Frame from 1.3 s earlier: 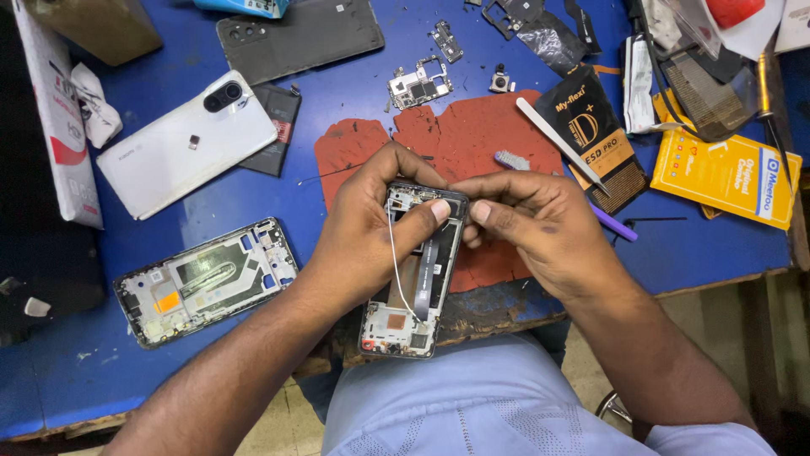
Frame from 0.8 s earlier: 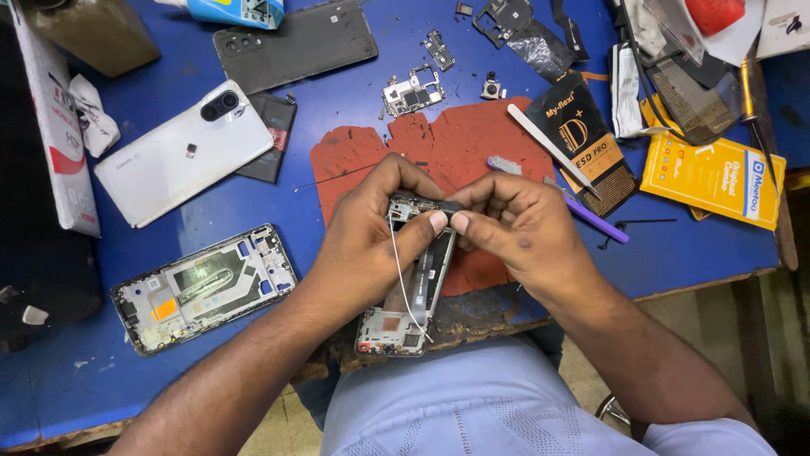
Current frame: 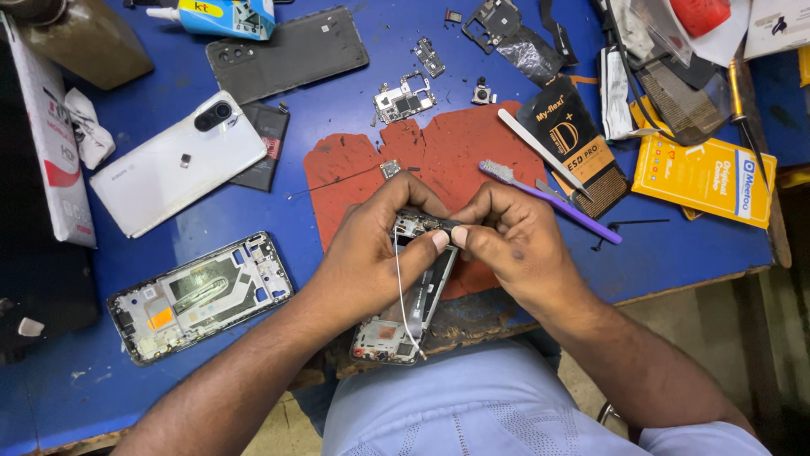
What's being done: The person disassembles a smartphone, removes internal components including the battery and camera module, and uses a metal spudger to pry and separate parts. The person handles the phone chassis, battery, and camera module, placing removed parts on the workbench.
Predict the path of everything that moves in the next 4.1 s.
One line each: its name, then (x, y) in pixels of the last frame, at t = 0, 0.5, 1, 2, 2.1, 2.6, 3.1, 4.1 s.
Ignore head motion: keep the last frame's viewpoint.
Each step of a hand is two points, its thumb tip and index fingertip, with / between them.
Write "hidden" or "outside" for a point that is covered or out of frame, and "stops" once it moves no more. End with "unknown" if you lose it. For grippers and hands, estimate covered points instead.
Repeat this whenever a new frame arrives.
opened phone chassis with white wire and black ribbon cable: (405, 289) (401, 293) (396, 297) (394, 295) (396, 295) (393, 296) (386, 297) (363, 282)
left hand: (443, 238)/(432, 220) (440, 241)/(432, 228) (449, 248)/(445, 208) (442, 256)/(445, 210) (440, 260)/(442, 220) (437, 258)/(443, 218) (430, 271)/(442, 199) (395, 306)/(413, 217)
right hand: (462, 232)/(461, 230) (457, 240)/(458, 234) (458, 246)/(454, 241) (457, 244)/(456, 238) (458, 244)/(456, 238) (458, 251)/(454, 238) (454, 271)/(454, 256) (433, 274)/(448, 244)

